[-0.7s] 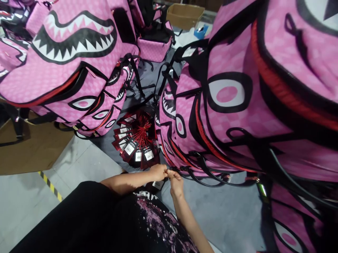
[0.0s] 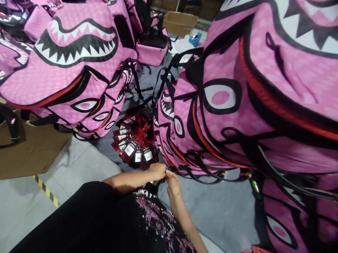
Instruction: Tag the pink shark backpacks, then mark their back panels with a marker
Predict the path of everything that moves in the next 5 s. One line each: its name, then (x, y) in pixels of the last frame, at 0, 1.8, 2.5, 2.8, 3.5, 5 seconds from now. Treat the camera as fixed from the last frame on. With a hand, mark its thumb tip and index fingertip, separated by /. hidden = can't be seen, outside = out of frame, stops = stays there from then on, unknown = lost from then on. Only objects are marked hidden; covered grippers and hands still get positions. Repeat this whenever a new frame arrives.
red and black hang tag: (153, 187) (155, 182) (154, 180) (154, 180) (154, 180) hidden
red and black hang tag: hidden hidden hidden hidden (149, 153) (169, 176)
left hand: (168, 175)/(164, 174) (166, 171)/(163, 170) (139, 126)/(141, 128) (137, 124)/(137, 126) (149, 132)/(147, 134) (169, 166)/(169, 161)

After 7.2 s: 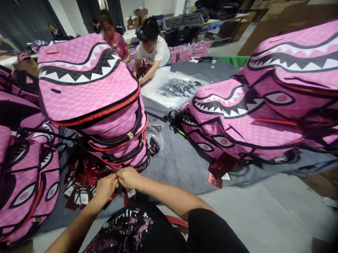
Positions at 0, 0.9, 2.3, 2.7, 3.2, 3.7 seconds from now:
red and black hang tag: (130, 193) (118, 196) (117, 197) (120, 191) (119, 193) (115, 197)
right hand: (119, 179)/(119, 179) (118, 177)/(119, 181) (115, 179)/(116, 178) (117, 177)/(115, 177) (116, 175)/(117, 177) (112, 177)/(115, 178)

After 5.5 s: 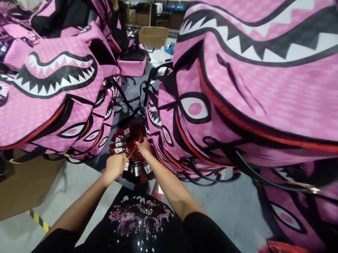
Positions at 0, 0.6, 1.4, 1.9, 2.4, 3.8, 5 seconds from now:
red and black hang tag: (129, 156) (166, 189) (162, 187) (161, 189) (163, 188) (171, 191) (162, 199)
left hand: (127, 159)/(127, 160) (158, 157)/(156, 158) (165, 178)/(172, 163) (171, 166)/(174, 167) (175, 167)/(176, 169) (166, 168)/(167, 173) (175, 175)/(173, 175)
right hand: (138, 141)/(138, 139) (186, 170)/(187, 162) (197, 171)/(197, 169) (186, 168)/(177, 167) (184, 168)/(181, 169) (179, 170)/(178, 173) (179, 174)/(179, 174)

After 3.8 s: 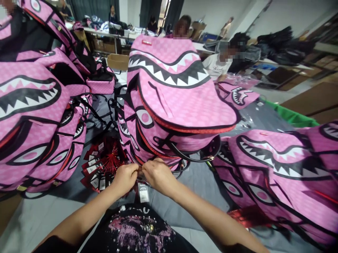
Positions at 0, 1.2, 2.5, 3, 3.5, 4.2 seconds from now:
red and black hang tag: (143, 193) (131, 207) (125, 204) (123, 200) (152, 180) (152, 180)
left hand: (135, 171)/(136, 176) (142, 176)/(141, 177) (138, 174)/(140, 174) (137, 171)/(140, 172) (107, 160)/(108, 160) (94, 161)/(95, 163)
right hand: (144, 170)/(145, 173) (143, 172)/(144, 173) (140, 172)/(141, 170) (138, 168)/(141, 166) (120, 163)/(119, 159) (114, 152)/(115, 148)

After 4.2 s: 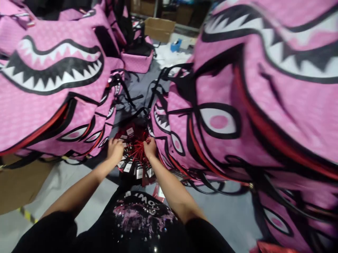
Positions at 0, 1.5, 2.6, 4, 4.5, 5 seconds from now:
red and black hang tag: (126, 148) (239, 217) (241, 227) hidden hidden hidden
left hand: (125, 147)/(127, 150) (224, 205)/(237, 175) (241, 201)/(245, 201) (220, 192)/(215, 187) unknown
right hand: (145, 142)/(147, 138) outside (277, 221)/(253, 208) (251, 217)/(253, 215) unknown

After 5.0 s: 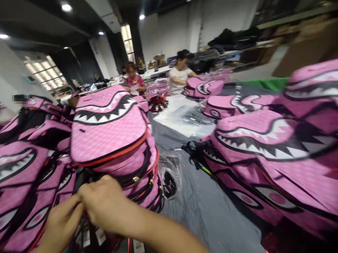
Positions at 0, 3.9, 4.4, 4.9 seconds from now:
clear plastic bag of black tags: (170, 177) (165, 182) stops
yellow-green marker: (206, 170) (206, 170) (206, 170) (236, 206)
right hand: (86, 204)/(85, 200) (175, 185)/(173, 173) (188, 185)/(183, 181) (244, 213)/(242, 211)

